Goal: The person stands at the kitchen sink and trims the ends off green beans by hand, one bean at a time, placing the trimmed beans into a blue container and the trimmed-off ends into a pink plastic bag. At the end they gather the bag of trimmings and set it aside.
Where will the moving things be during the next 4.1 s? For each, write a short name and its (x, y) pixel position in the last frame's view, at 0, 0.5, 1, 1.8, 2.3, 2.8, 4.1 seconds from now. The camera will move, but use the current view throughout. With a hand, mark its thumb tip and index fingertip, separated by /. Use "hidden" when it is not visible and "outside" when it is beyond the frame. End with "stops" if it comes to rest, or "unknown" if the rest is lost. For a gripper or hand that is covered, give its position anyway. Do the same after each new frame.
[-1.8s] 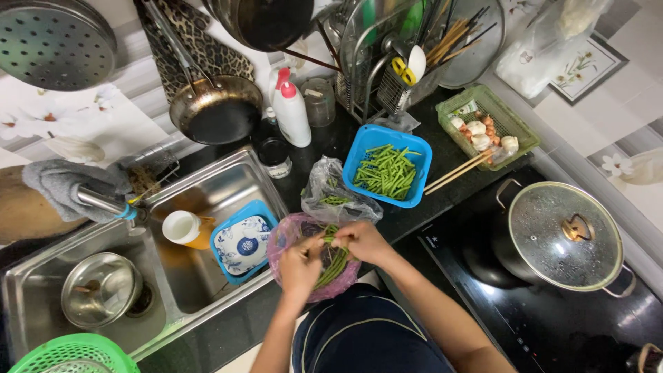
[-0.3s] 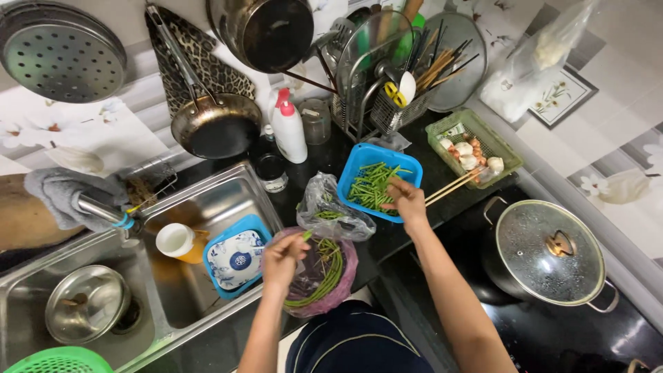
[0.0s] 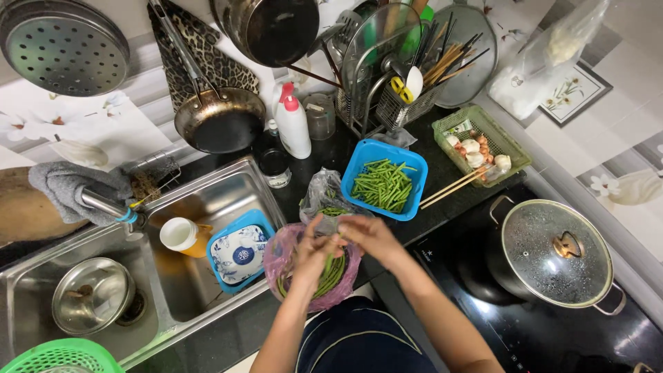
bunch of long green beans: (331, 269) (336, 263) (338, 269) (333, 256) (339, 255) (337, 265) (337, 263)
left hand: (334, 236)/(319, 216) (339, 252)/(348, 253) (338, 250)/(341, 248) (328, 251)/(331, 256) (335, 246)/(344, 248) (321, 254)/(329, 240) (336, 252)/(347, 255)
right hand: (349, 224)/(345, 219) (359, 218)/(352, 222) (353, 248)/(346, 222) (392, 182)/(387, 186) (348, 220)/(348, 218) (349, 247)/(345, 236) (355, 226)/(352, 229)

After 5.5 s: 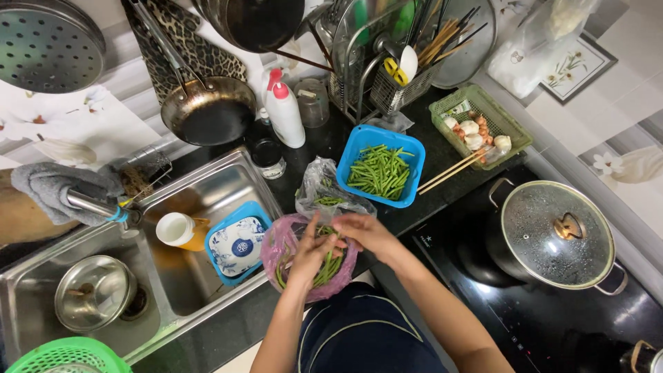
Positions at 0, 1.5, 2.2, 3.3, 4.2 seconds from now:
bunch of long green beans: (327, 263) (338, 249) (329, 260) (339, 243) (325, 266)
left hand: (332, 235)/(320, 214) (333, 246)/(337, 242) (323, 199)/(319, 193) (337, 240)/(345, 245) (312, 209)/(318, 210)
right hand: (340, 224)/(337, 225) (386, 181)/(384, 178) (342, 243)/(341, 237) (382, 196)/(378, 199) (337, 239)/(335, 235)

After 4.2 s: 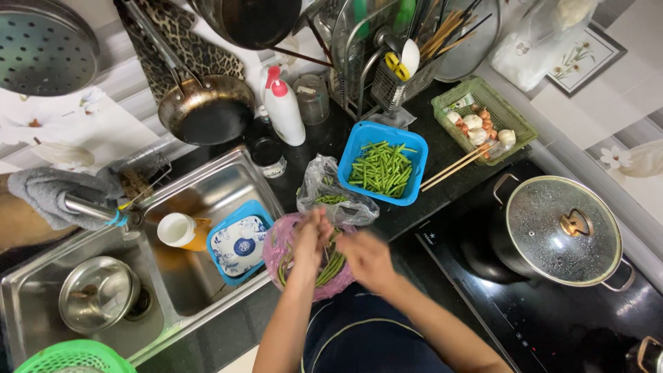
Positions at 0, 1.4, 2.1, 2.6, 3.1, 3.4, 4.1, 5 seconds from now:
bunch of long green beans: (329, 267) (331, 253) (311, 238) (251, 218) (314, 237) (323, 241) (332, 241) (325, 251)
pink plastic bag: (309, 256) (315, 255) (318, 252) (329, 255) (330, 263) stops
left hand: (317, 209)/(323, 210) (332, 268)/(324, 259) (313, 251)/(315, 242) (258, 228)/(262, 219) (313, 259)/(317, 249) (317, 268)/(315, 255) (322, 273)/(323, 252) (319, 261)/(312, 241)
right hand: (343, 243)/(341, 238) (358, 254)/(360, 234) (347, 274)/(332, 254) (376, 265)/(373, 257) (336, 258)/(329, 241) (336, 237)/(323, 226) (343, 234)/(333, 229) (327, 260)/(320, 254)

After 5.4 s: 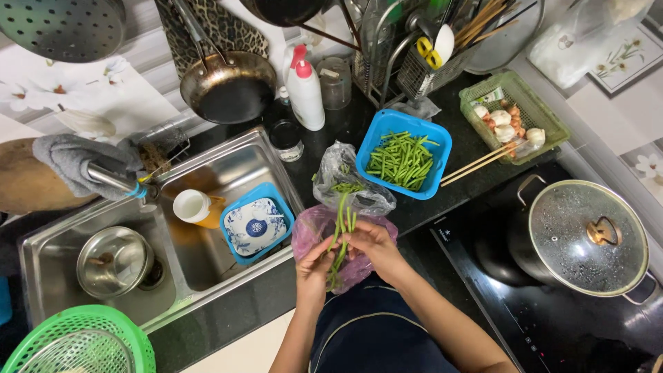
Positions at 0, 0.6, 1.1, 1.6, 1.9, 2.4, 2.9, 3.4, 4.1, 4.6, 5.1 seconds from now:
bunch of long green beans: (341, 236) (334, 251) (335, 233) (332, 248) (334, 248) (316, 246) (320, 246) (319, 256) (330, 246) (340, 243) (328, 252)
left hand: (332, 253)/(332, 237) (327, 237)/(331, 228) (326, 238)/(333, 231) (327, 244)/(325, 238) (330, 247)/(332, 242) (309, 237)/(315, 234) (319, 240)/(323, 238) (317, 247)/(323, 241) (334, 255)/(340, 246) (278, 300)/(279, 290) (271, 358)/(275, 349)
right hand: (347, 237)/(340, 232) (336, 253)/(330, 247) (336, 245)/(336, 224) (340, 242)/(340, 233) (345, 229)/(345, 236) (337, 202)/(337, 188) (331, 237)/(328, 229) (327, 251)/(322, 223) (342, 229)/(338, 223) (368, 215)/(366, 208) (352, 220)/(351, 214)

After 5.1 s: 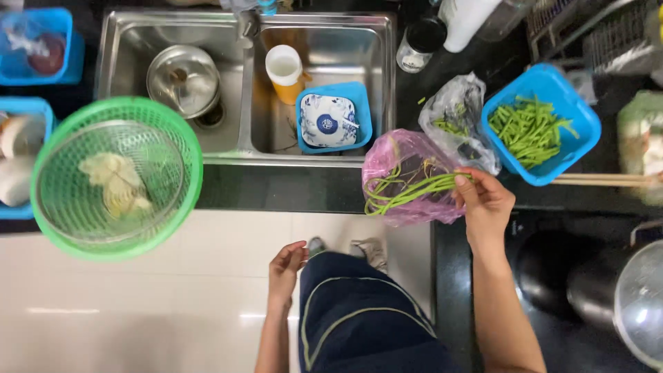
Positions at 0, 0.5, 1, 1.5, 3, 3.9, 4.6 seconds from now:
bunch of long green beans: (412, 193) (406, 193) (403, 201) (427, 188) (435, 142) (446, 175) (445, 183)
pink plastic bag: (412, 179) (412, 179) (412, 179) (412, 179) (426, 198) (450, 203) (450, 203)
left hand: (299, 248)/(305, 243) (290, 237)/(296, 230) (326, 218)/(331, 210) (406, 196)/(407, 201) (419, 152)/(418, 154) (435, 178)/(432, 184) (435, 187)/(439, 180)
right hand: (460, 177)/(461, 170) (452, 175)/(454, 169) (444, 186)/(445, 178) (449, 189)/(453, 176) (518, 178)/(507, 186) (445, 176)/(443, 168) (449, 196)/(453, 183)

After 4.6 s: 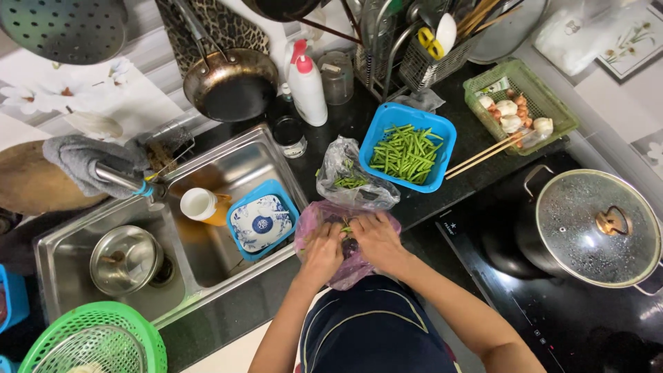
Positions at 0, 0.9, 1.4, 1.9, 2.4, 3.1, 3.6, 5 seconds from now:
bunch of long green beans: (345, 229) (332, 243) (316, 225) (317, 238) (341, 234) (345, 252) (338, 254) (336, 249)
left hand: (339, 238)/(339, 230) (331, 225)/(340, 229) (304, 199)/(318, 200) (306, 208)/(322, 200) (340, 233)/(340, 216) (338, 232)/(342, 233) (320, 218)/(328, 215) (325, 240)/(325, 239)
right hand: (355, 237)/(352, 225) (381, 186)/(382, 179) (333, 263)/(329, 233) (356, 221)/(348, 212) (345, 214)/(341, 211) (372, 227)/(373, 223) (367, 220)/(372, 207) (348, 229)/(344, 227)

